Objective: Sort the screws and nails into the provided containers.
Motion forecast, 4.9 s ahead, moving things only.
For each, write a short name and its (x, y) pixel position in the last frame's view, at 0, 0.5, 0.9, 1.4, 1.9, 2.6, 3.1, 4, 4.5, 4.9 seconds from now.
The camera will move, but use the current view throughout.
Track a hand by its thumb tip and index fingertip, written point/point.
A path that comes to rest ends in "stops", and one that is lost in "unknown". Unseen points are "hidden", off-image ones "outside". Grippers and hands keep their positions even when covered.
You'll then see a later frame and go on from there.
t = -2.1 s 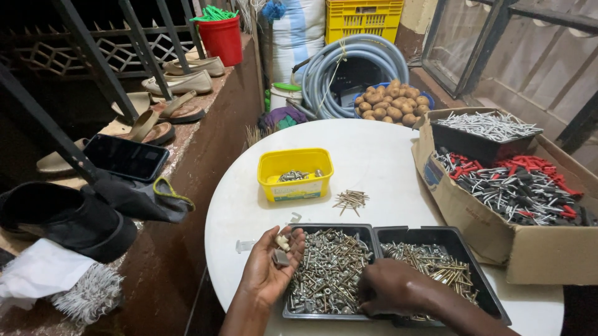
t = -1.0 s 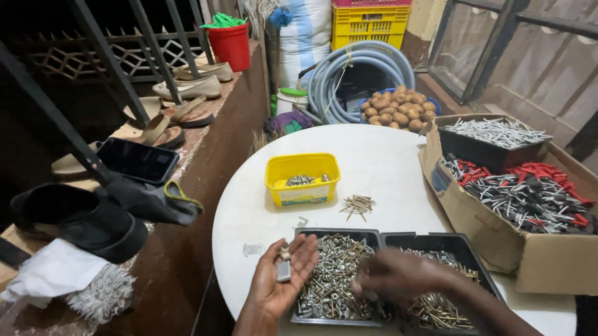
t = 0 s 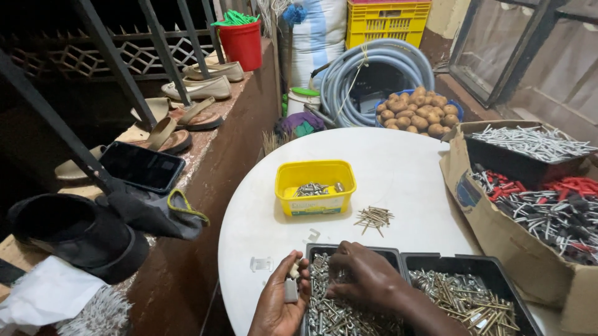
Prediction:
handful of small hardware with grey block and cream piece: (292, 283) (300, 291) (278, 278) (284, 275) (295, 281) (280, 275) (282, 281) hidden hidden hidden
left hand: (296, 252)/(298, 254) (306, 254)/(316, 257) (281, 250)/(290, 240) (280, 252)/(292, 234) (292, 256)/(307, 247) (280, 262)/(291, 238) (281, 263)/(291, 240) (313, 181)/(314, 179) (317, 191)/(310, 179) (331, 275)/(337, 266)
right hand: (326, 295)/(333, 279) (313, 264)/(315, 257) (311, 289)/(316, 269) (311, 288)/(312, 272) (313, 256)/(315, 247) (332, 318)/(329, 312) (337, 313)/(337, 302) (364, 276)/(362, 263) (378, 276)/(373, 265) (360, 279)/(363, 283)

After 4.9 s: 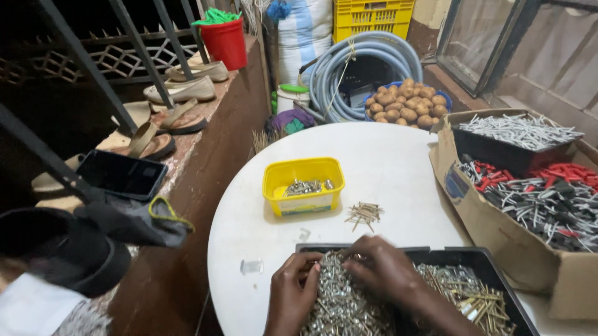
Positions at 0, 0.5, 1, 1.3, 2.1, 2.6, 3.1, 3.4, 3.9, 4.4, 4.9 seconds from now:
left hand: (317, 264)/(322, 255) (314, 272)/(320, 264) outside/(387, 321) outside/(386, 334) (314, 259)/(321, 256) (303, 253)/(314, 243) (320, 257)/(334, 251) (312, 258)/(329, 252) (304, 253)/(325, 247) (335, 265)/(341, 252) (318, 248)/(331, 245)
right hand: (344, 266)/(348, 270) (369, 305)/(382, 307) (384, 276)/(388, 269) (394, 268)/(390, 267) (384, 325)/(383, 325) (380, 301)/(381, 300) (367, 252)/(363, 249) (371, 255)/(368, 258) (373, 243)/(377, 251) (353, 255)/(353, 254) (347, 246)/(347, 234)

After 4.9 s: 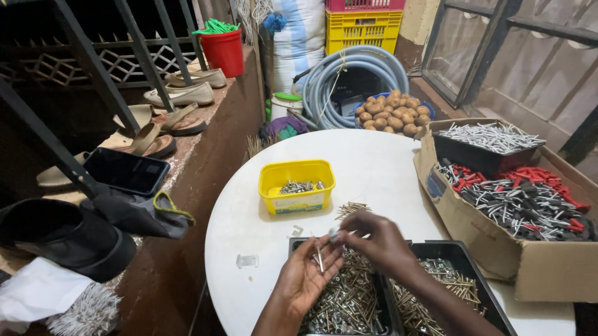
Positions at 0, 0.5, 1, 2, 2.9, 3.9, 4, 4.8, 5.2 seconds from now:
handful of silver bolts and screws: (319, 260) (281, 268) (305, 274) (276, 274) (268, 273) (276, 278) (276, 278) (302, 273) (287, 260)
left hand: (314, 240)/(326, 238) (284, 239)/(289, 245) (311, 247)/(323, 247) (284, 251)/(290, 243) (270, 248)/(277, 245) (280, 253)/(280, 246) (280, 253)/(279, 246) (305, 240)/(317, 238) (284, 239)/(292, 244)
right hand: (342, 237)/(341, 227) (371, 270)/(371, 268) (330, 245)/(326, 239) (339, 237)/(333, 234) (410, 200)/(408, 191) (322, 264)/(319, 262) (314, 262)/(312, 258) (312, 243)/(311, 239) (320, 307)/(310, 304)

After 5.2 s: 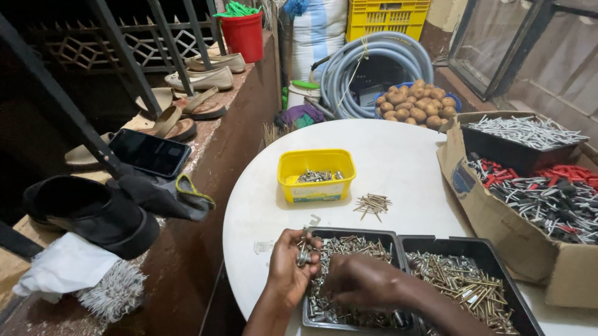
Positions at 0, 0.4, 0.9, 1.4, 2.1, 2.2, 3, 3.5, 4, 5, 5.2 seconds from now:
handful of silver bolts and screws: (304, 252) (299, 257) (307, 199) (322, 179) hidden hidden hidden hidden hidden hidden hidden
left hand: (301, 231)/(309, 237) (296, 238)/(308, 236) (310, 189)/(315, 187) (326, 163)/(313, 161) (369, 297)/(369, 283) (355, 293)/(354, 280) (346, 302)/(344, 288) (351, 314)/(345, 291) (335, 290)/(335, 280) (325, 226)/(348, 235) (309, 230)/(327, 232)
right hand: (336, 302)/(326, 298) (343, 286)/(341, 286) (372, 240)/(368, 234) (385, 272)/(388, 267) (404, 323)/(407, 325) (399, 323)/(403, 324) (374, 235)/(374, 243) (338, 162)/(339, 165) (388, 215)/(390, 215) (347, 229)/(347, 226) (352, 255)/(353, 254)

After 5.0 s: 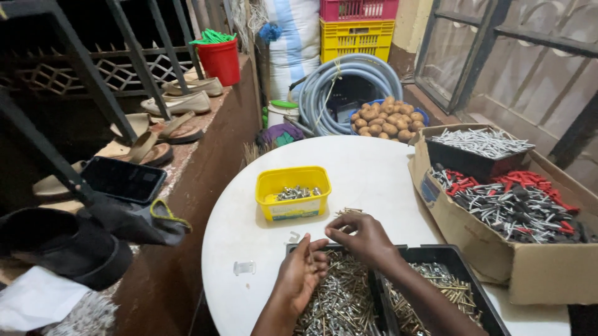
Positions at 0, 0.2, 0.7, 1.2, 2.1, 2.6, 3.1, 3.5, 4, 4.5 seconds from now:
left hand: (306, 236)/(329, 243) (292, 240)/(309, 241) (297, 242)/(307, 242) (276, 242)/(294, 241) (290, 249)/(301, 246) (290, 249)/(302, 248) (298, 245)/(304, 242) (326, 264)/(324, 259) (324, 242)/(324, 241) (304, 235)/(309, 243)
right hand: (327, 237)/(327, 234) (333, 262)/(335, 261) (323, 245)/(325, 244) (322, 264)/(323, 266) (328, 247)/(336, 250) (336, 242)/(341, 245) (328, 247)/(329, 247) (336, 257)/(339, 257) (340, 250)/(341, 253) (331, 259)/(340, 260)

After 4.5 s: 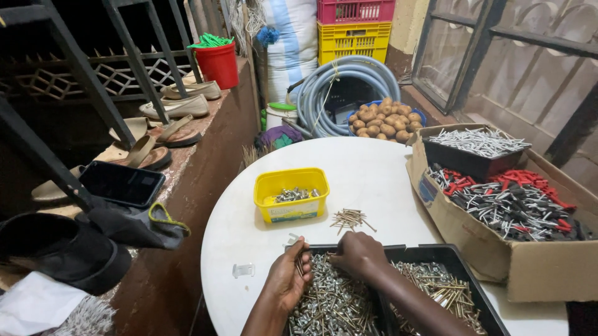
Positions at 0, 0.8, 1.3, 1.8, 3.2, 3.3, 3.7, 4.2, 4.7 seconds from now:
small bunch of long brass screws: (299, 266) hidden hidden (338, 239) (350, 227) (349, 229) hidden hidden hidden
pile of long brass screws: (349, 219) (349, 219) (349, 219) (349, 219) (349, 219) (349, 219) (375, 237) (381, 243) (381, 239)
left hand: (302, 238)/(307, 245) (321, 237)/(321, 246) (356, 266)/(352, 263) (339, 233)/(338, 237) (345, 225)/(345, 220) (352, 229)/(354, 219) (348, 234)/(363, 227) (342, 276)/(352, 232) (356, 258)/(360, 235)
right hand: (330, 261)/(339, 263) (350, 262)/(354, 262) (362, 231)/(366, 239) (357, 242)/(359, 246) (370, 233)/(369, 223) (382, 244)/(380, 238) (383, 257)/(383, 249) (362, 268)/(369, 240) (376, 254)/(370, 239)

